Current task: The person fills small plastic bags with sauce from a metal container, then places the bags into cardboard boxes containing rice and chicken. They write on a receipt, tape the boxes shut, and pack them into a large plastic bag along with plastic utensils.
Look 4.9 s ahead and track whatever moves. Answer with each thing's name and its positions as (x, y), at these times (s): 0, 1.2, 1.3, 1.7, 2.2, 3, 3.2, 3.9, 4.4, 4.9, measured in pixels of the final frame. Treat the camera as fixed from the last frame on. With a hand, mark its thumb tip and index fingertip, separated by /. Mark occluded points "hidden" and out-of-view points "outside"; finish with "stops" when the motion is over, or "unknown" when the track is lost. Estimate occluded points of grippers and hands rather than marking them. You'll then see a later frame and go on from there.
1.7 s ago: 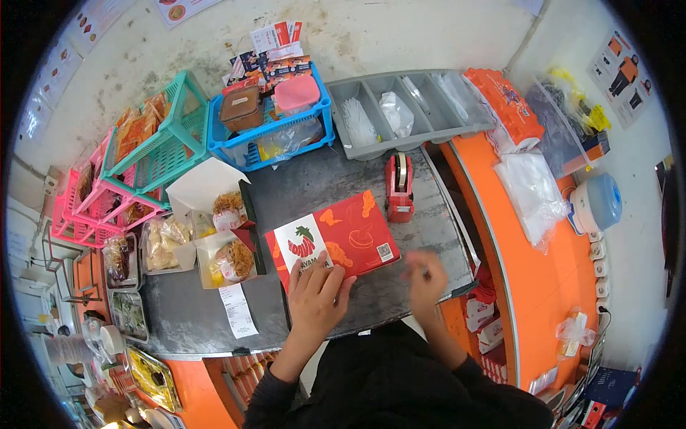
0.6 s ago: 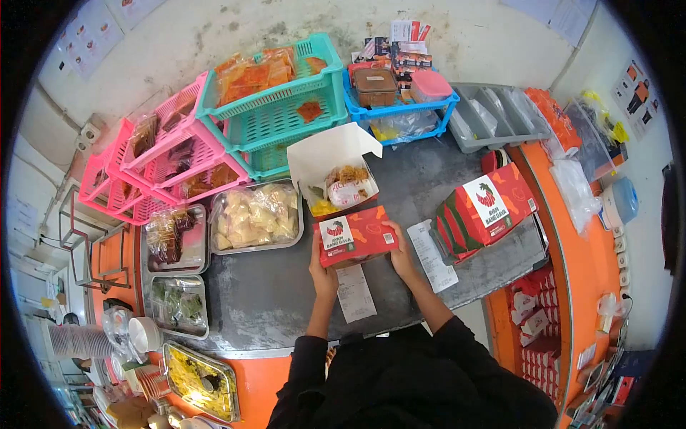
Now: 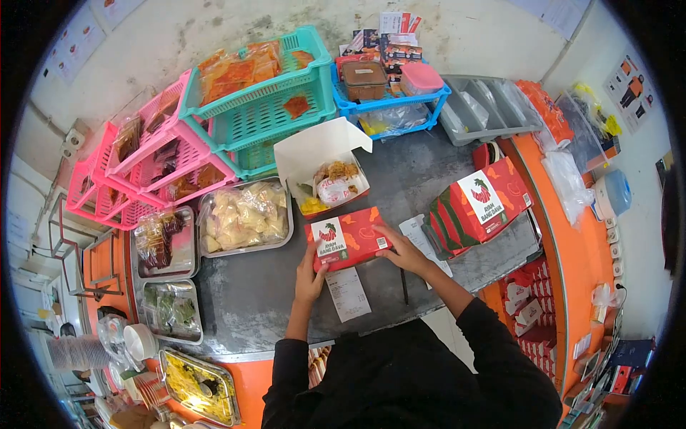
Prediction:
red cardboard meal box: (325, 176) (325, 176) (325, 176) (325, 176) (325, 176) (325, 176) (326, 174) (339, 230) (344, 240) (345, 239)
left hand: (326, 264)/(316, 240) (341, 266)/(347, 254) (348, 266)/(351, 258) (349, 264)/(347, 261) (355, 261)/(351, 260) (319, 223)/(308, 218) (306, 206)/(301, 211) (289, 231)/(276, 212) (303, 256)/(289, 233) (320, 273)/(308, 249)
right hand: (377, 256)/(373, 227) (425, 281)/(413, 270) (513, 267)/(503, 260) (497, 182)/(494, 184) (499, 245)/(498, 245) (377, 194)/(382, 185) (365, 177)/(370, 182) (384, 199)/(388, 178) (387, 226)/(386, 210) (381, 260)/(370, 233)

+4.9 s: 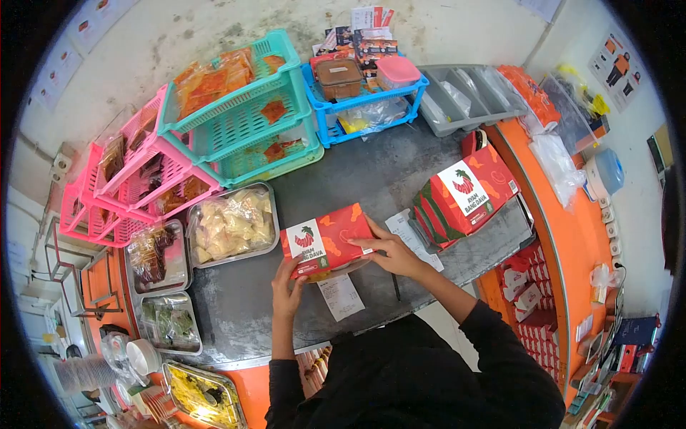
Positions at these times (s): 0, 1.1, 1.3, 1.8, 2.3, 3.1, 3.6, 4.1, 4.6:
red cardboard meal box: (328, 241) (335, 236) (333, 233) (339, 230) (337, 228) (328, 234) stops
left hand: (307, 276)/(294, 253) (328, 273)/(338, 248) (328, 275)/(336, 253) (347, 268)/(332, 250) (342, 268)/(332, 223) (322, 267)/(335, 232) (314, 280)/(331, 234) (333, 278)/(336, 254) (340, 267)/(342, 253)
right hand: (366, 259)/(353, 233) (367, 257)/(350, 244) (366, 260)/(351, 245) (513, 167)/(513, 165) (479, 187)/(476, 185) (356, 251)/(340, 230) (359, 255)/(342, 240) (356, 257)/(347, 234) (353, 256)/(375, 224)

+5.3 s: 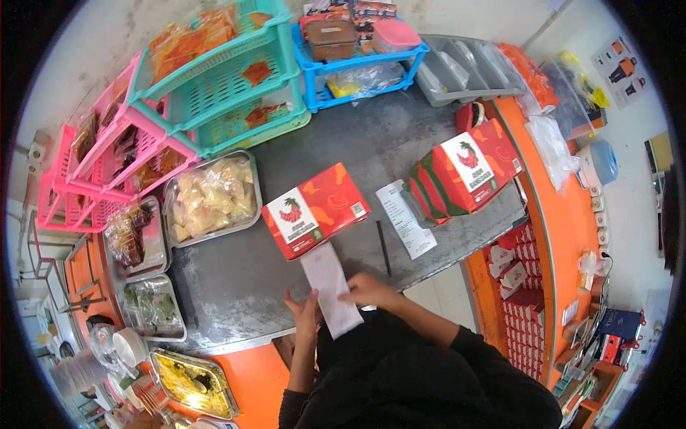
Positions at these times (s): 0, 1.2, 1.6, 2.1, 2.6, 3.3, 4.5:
white paper receipt: (331, 290) (292, 227) (294, 227) (292, 220) hidden hidden hidden
left hand: (311, 295)/(292, 286) (309, 243)/(290, 222) (311, 244)/(292, 222) (308, 251)/(289, 223) (486, 196)/(475, 188) (557, 182)/(558, 175) (558, 174)/(553, 145)
right hand: (337, 297)/(350, 297) (510, 152)/(508, 150) (268, 190)/(230, 183) (314, 152)/(296, 137) (566, 169)/(564, 168) (566, 152)/(563, 153) (561, 168)/(563, 162)

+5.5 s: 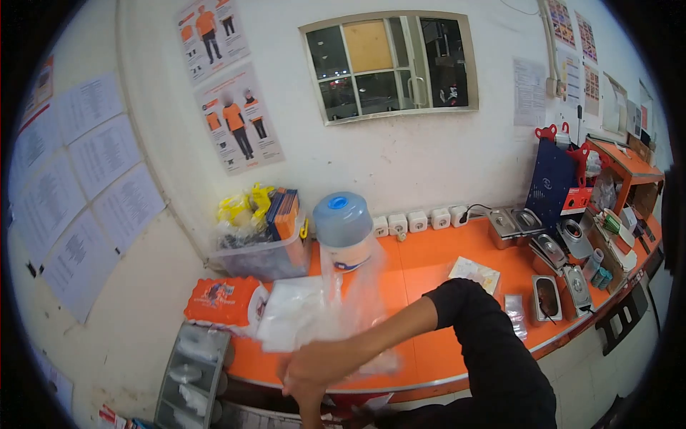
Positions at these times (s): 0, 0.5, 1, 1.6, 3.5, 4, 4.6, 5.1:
large clear plastic bag: (352, 316) hidden hidden (304, 329) hidden hidden outside outside

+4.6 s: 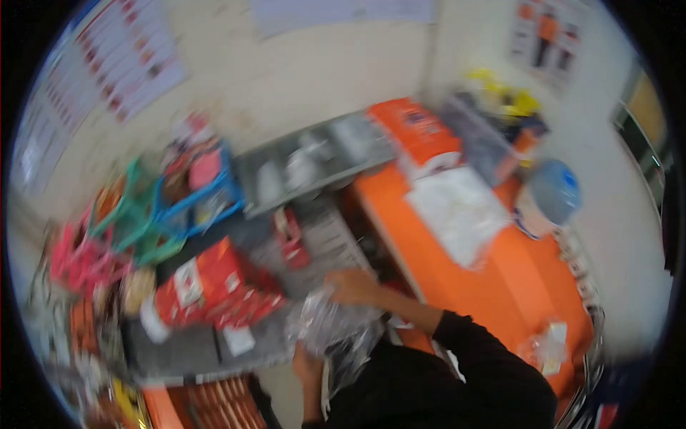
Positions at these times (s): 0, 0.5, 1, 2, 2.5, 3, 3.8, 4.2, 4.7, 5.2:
large clear plastic bag: (334, 327) (304, 343) (282, 352) (299, 320) (296, 308) (287, 293) (285, 302) stops
bunch of thin clear plastic gloves: hidden hidden hidden hidden (297, 169) (298, 117) (298, 143) (309, 126) (303, 153) (302, 130)
left hand: (313, 351)/(299, 339) (259, 386)/(247, 390) (280, 354)/(254, 333) (302, 331)/(286, 313) (310, 333)/(301, 319) (253, 340)/(253, 329) (258, 346)/(258, 336) stops
right hand: (336, 296)/(333, 274) (325, 321)/(330, 308) (299, 336)/(292, 308) (317, 324)/(312, 317) (295, 162)/(297, 162) (290, 106)/(288, 101) (290, 140)/(292, 139) (305, 113)/(304, 111) (293, 154)/(295, 145) (291, 132)/(287, 128)

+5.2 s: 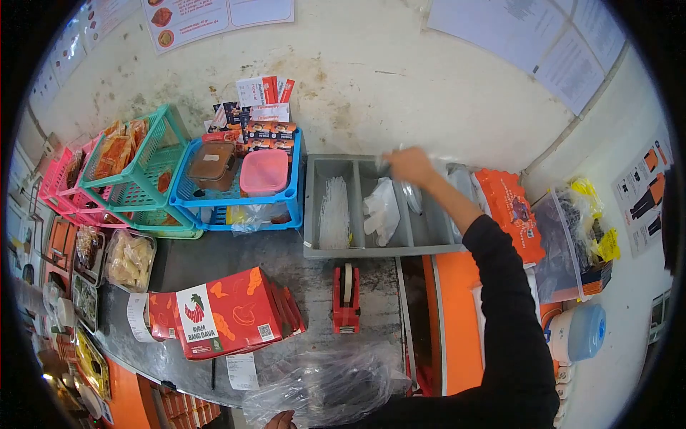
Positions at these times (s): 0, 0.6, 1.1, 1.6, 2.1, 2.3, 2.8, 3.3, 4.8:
large clear plastic bag: (327, 386) (324, 387) (323, 393) (313, 403) (289, 410) (298, 412) (315, 398) (305, 412) (364, 411)
bunch of thin clear plastic gloves: (413, 172) (411, 189) (437, 363) (314, 405) hidden hidden hidden hidden hidden
red cardboard meal box: (227, 312) (227, 312) (227, 312) (227, 312) (217, 309) (216, 376) (297, 400) (282, 417) (290, 419)
red cardboard meal box: (245, 337) (245, 337) (245, 337) (245, 337) (245, 337) (245, 337) (245, 337) (229, 314) outside
red cardboard meal box: (255, 341) (255, 341) (255, 341) (255, 341) (255, 341) (255, 341) (255, 341) (255, 341) (249, 372)
left hand: (286, 421)/(289, 412) outside/(274, 425) (292, 425)/(261, 419) outside/(265, 423) outside/(250, 419) (264, 428)/(248, 409) outside/(280, 425) (277, 424)/(280, 414) (264, 420)/(258, 404)
right hand: (398, 167)/(394, 159) (391, 173)/(390, 174) (436, 300)/(397, 318) (301, 409)/(291, 394) (239, 345)/(182, 306) (251, 418)/(183, 379) (283, 411)/(292, 385) (243, 343)/(191, 304) (283, 413)/(234, 376)

